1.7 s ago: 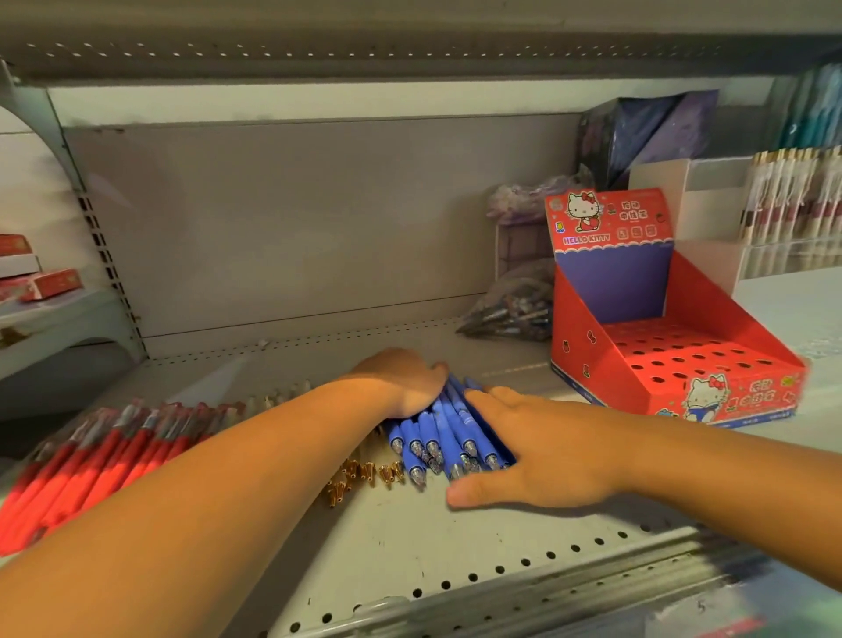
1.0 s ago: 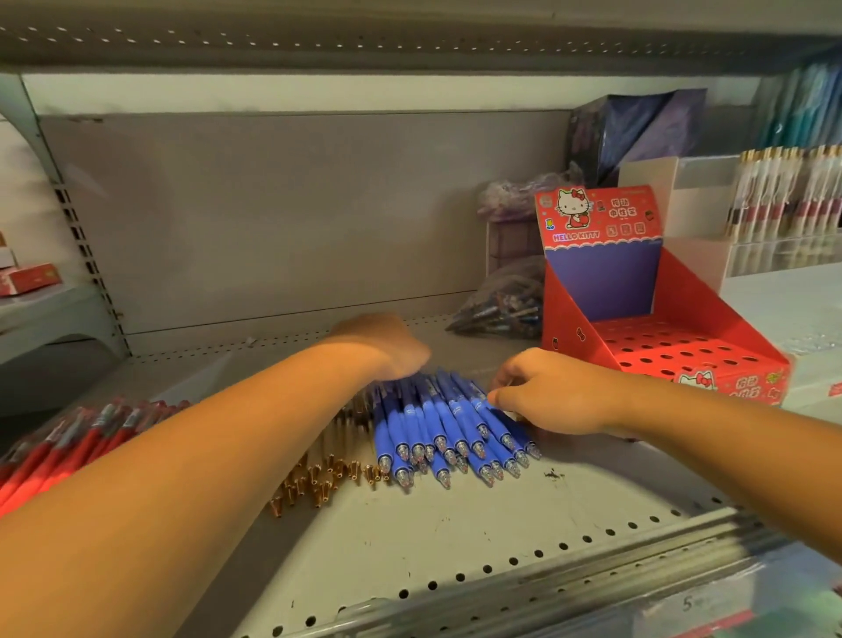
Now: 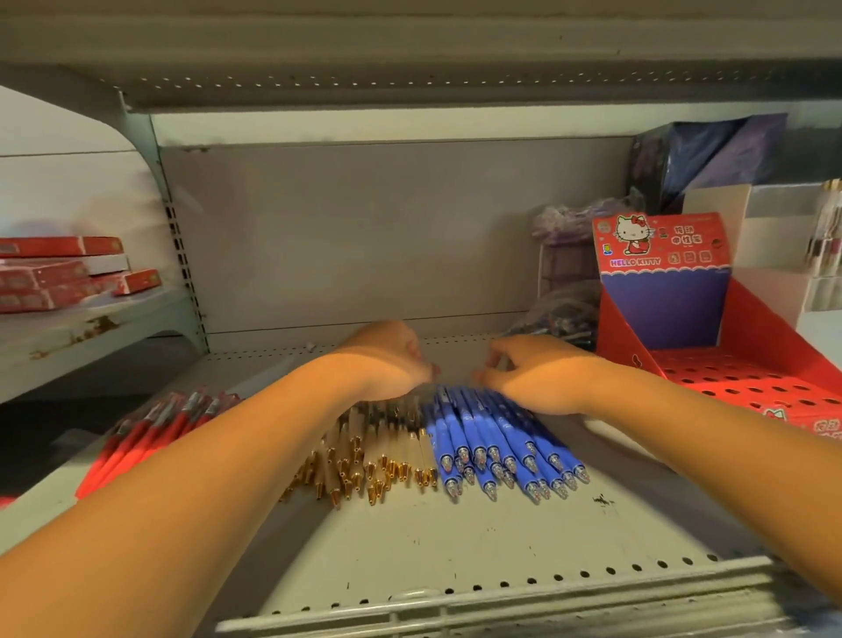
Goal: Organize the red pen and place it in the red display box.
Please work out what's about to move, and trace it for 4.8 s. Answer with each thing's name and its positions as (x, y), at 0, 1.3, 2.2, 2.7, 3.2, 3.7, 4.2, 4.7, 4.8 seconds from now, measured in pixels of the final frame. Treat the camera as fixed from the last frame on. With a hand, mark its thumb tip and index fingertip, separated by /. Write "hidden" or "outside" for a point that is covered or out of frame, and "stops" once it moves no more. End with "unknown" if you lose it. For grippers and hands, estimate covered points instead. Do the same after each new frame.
bunch of red pens: (132, 441) (113, 474) (134, 461) (106, 467) (124, 451) (115, 424) (138, 379) (216, 333) (282, 332)
red pen with clear cap: hidden hidden hidden hidden hidden (198, 379) (192, 363) (333, 359) (395, 365)
left hand: (438, 368)/(416, 375) (167, 437)/(119, 469) (182, 441)/(151, 457) (151, 454)/(109, 502) (141, 457)/(131, 474) (135, 437)/(141, 445) (174, 391)/(170, 391) (285, 361)/(270, 340) (343, 369)/(334, 337)
right hand: (469, 371)/(490, 379) (166, 425)/(204, 421) (184, 419)/(212, 419) (191, 410)/(216, 418) (195, 399)/(215, 421) (200, 355)/(209, 380) (205, 331)/(191, 346) (373, 314)/(344, 310) (427, 314)/(400, 307)

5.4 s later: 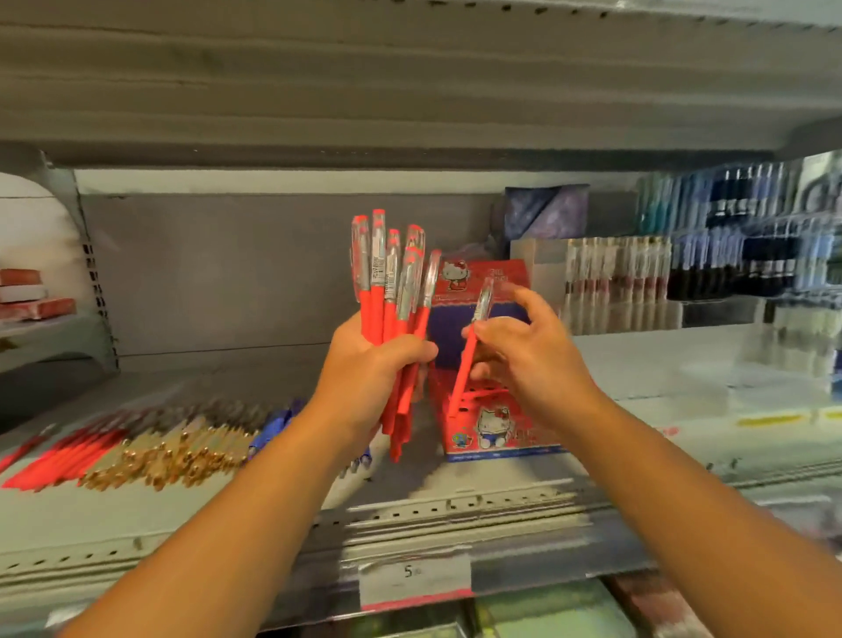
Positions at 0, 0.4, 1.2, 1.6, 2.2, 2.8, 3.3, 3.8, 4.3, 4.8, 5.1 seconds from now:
bunch of red pens: (391, 329) (414, 286) (410, 306) (418, 313) (421, 310) (415, 305) (414, 303) (413, 305) (419, 312) (409, 314) (412, 311)
red pen with clear cap: (470, 349) (470, 305) (464, 323) (464, 325) (451, 341) stops
red pen with clear cap: hidden hidden hidden hidden hidden (466, 311) (472, 328) (460, 338) stops
red pen with clear cap: hidden hidden hidden hidden hidden hidden hidden hidden (451, 311) (467, 308) (481, 324)
left hand: (431, 354)/(416, 341) (445, 294)/(439, 296) (430, 317)/(432, 307) (437, 326)/(430, 321) (446, 321)/(447, 315) (441, 311)/(439, 314) (442, 310)/(436, 309) (445, 309)/(436, 311) (450, 314)/(442, 319) (439, 314)/(436, 315) (442, 318)/(438, 320)
right hand: (470, 326)/(486, 287) (465, 293)/(475, 253) (457, 313)/(465, 279) (462, 315)/(469, 280) (464, 311)/(450, 295) (475, 286)/(474, 274) (473, 314)/(473, 285) (470, 330)/(459, 314) (463, 295)/(465, 283) (483, 275)/(491, 262) (474, 296)/(482, 274)

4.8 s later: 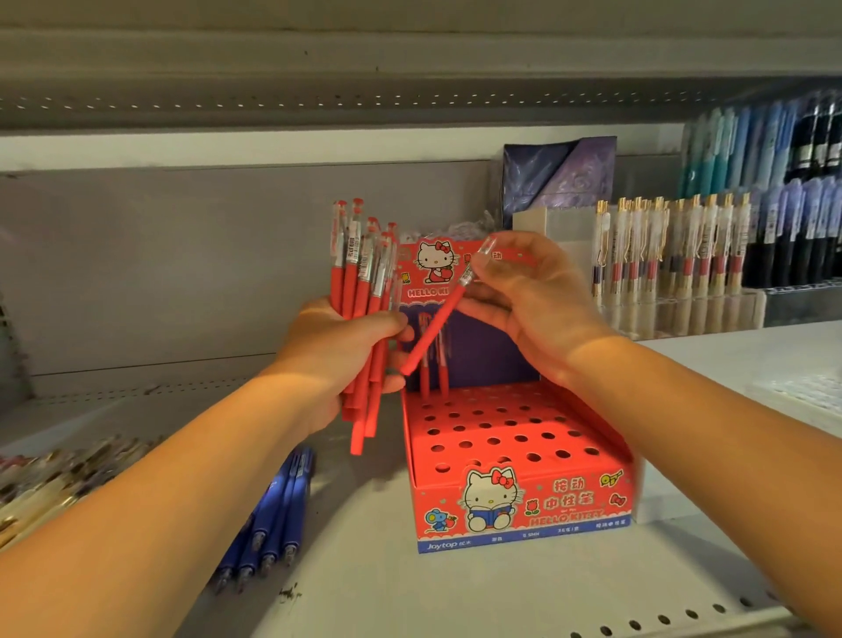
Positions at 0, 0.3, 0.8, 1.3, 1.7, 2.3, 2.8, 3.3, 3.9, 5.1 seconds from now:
bunch of red pens: (363, 320) (368, 315) (373, 313) (393, 322) (376, 315) (374, 312) (377, 316) (396, 330) (372, 321) (392, 328)
red pen with clear cap: (446, 309) (468, 332) (465, 353) stops
red pen with clear cap: hidden hidden hidden (421, 338) (449, 333) (484, 334) (484, 350) stops
red pen with clear cap: hidden hidden hidden hidden hidden hidden hidden (435, 327) (459, 300) (505, 350)
left hand: (407, 319)/(403, 321) (413, 325)/(407, 328) (416, 312)/(413, 315) (440, 323)/(431, 325) (423, 313)/(418, 311) (420, 315)/(419, 332) (422, 318)/(419, 330) (443, 318)/(438, 342) (415, 301)/(410, 316) (433, 309)/(427, 321)
right hand: (471, 260)/(483, 240) (460, 291)/(469, 258) (463, 327)/(464, 313) (428, 311)/(432, 302) (462, 280)/(456, 259) (489, 289)/(476, 262) (508, 313)/(475, 308) (463, 272)/(469, 261) (500, 239)/(510, 229) (508, 316)/(508, 306)

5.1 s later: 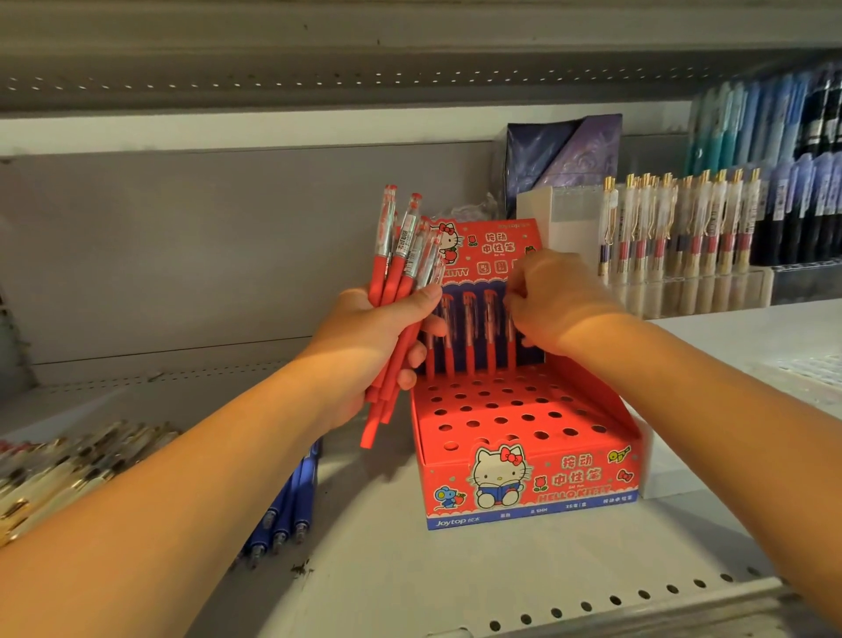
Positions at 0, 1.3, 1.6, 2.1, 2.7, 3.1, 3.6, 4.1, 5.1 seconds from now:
bunch of red pens: (397, 309) (400, 307) (398, 306) (397, 307) (406, 313) (405, 311) (377, 290) (377, 280) (392, 283)
red pen with clear cap: hidden (521, 312) (525, 312) (532, 326) (531, 332) (526, 341) stops
red pen with clear cap: hidden hidden hidden hidden hidden (424, 305) (449, 296) (450, 320) (427, 347)
left hand: (439, 289)/(433, 301) (439, 291)/(435, 307) (440, 291)/(432, 304) (441, 291)/(433, 307) (451, 296)/(441, 311) (453, 293)/(438, 313) (410, 269)/(410, 284) (402, 264)/(400, 272) (424, 268)/(423, 277)
right hand: (513, 297)/(513, 287) (532, 244)/(509, 234) (534, 245)/(514, 237) (560, 290)/(533, 258) (558, 322)/(525, 262) (444, 269)/(442, 270) (469, 248)/(470, 237) (452, 282)/(474, 245) (455, 288)/(425, 270)

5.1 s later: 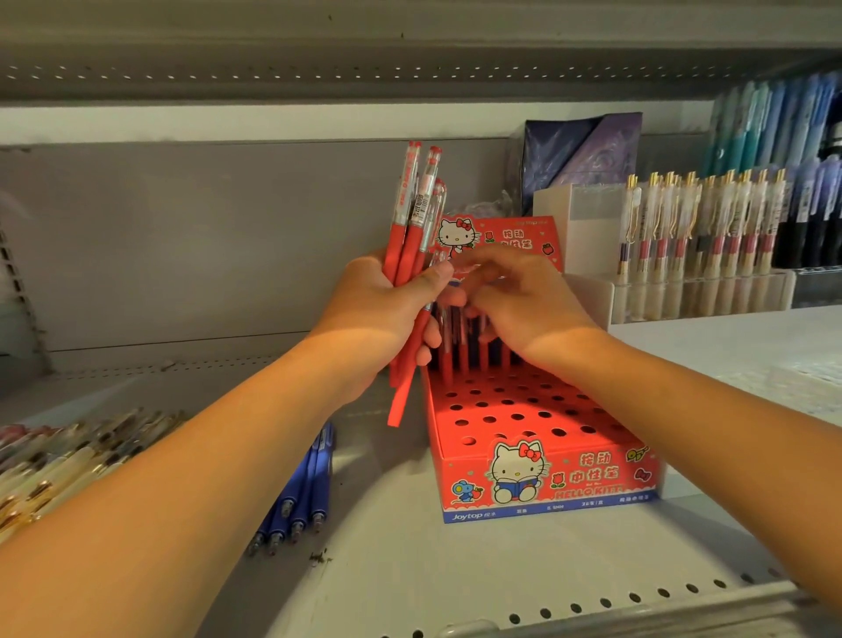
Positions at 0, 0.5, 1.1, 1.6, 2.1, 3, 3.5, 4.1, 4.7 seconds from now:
bunch of red pens: (412, 276) (418, 281) (393, 260) (402, 267) (410, 271) (400, 266) (399, 267) (416, 277) (424, 279)
red pen with clear cap: hidden (424, 349) (485, 302) (488, 324) (466, 342) stops
red pen with clear cap: hidden hidden hidden hidden hidden (486, 300) (501, 319) (489, 337) (490, 337)
left hand: (445, 262)/(443, 271) (457, 265)/(462, 292) (408, 262)/(413, 269) (433, 258)/(430, 281) (442, 261)/(439, 273) (430, 258)/(431, 273) (420, 261)/(431, 272) (444, 273)/(447, 279) (465, 285)/(469, 283)
right hand: (474, 284)/(444, 265) (453, 274)/(452, 266) (501, 233)/(522, 222) (481, 263)/(507, 247) (466, 308)/(463, 301) (493, 233)/(506, 214) (492, 260)/(511, 235) (482, 298)/(485, 295) (484, 244)/(489, 229)

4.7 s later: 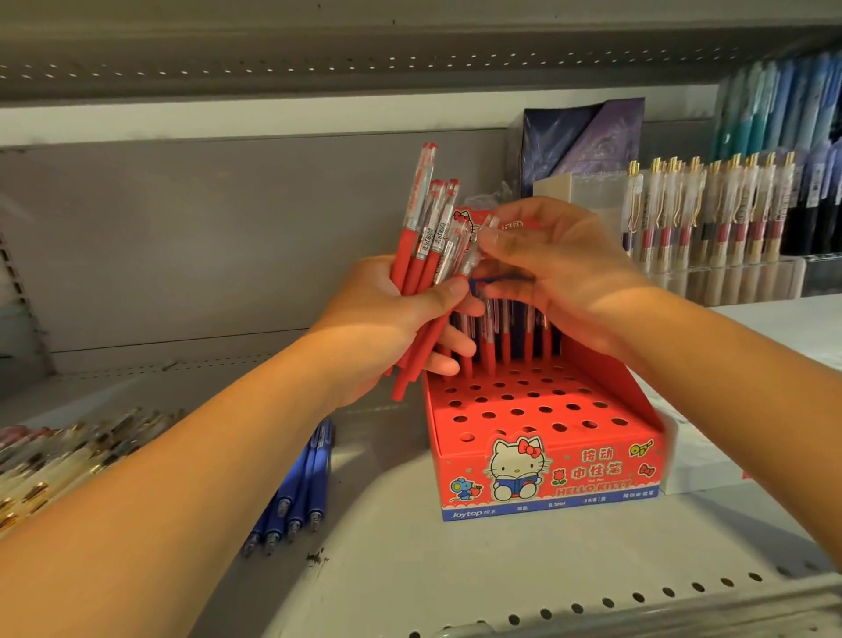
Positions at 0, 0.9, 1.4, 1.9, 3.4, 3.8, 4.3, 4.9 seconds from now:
bunch of red pens: (420, 274) (406, 253) (405, 261) (431, 278) (412, 262) (421, 270) (426, 271) (419, 272)
red pen with clear cap: (454, 295) (507, 308) (508, 328) stops
red pen with clear cap: hidden hidden hidden (451, 300) (531, 319) (536, 323) stops
red pen with clear cap: hidden hidden hidden hidden hidden hidden (451, 275) (514, 269)
left hand: (461, 279)/(466, 277) (428, 243)/(452, 243) (421, 265)/(445, 272) (459, 288)/(471, 297) (431, 279)/(455, 282) (444, 277)/(465, 280) (455, 286)/(473, 291) (445, 282)/(464, 301)
right hand: (480, 236)/(485, 221) (511, 258)/(492, 235) (521, 302)/(498, 293) (468, 248)/(473, 246) (527, 265)/(512, 256) (556, 279)/(527, 258) (489, 247)/(483, 227) (522, 187)/(535, 170)

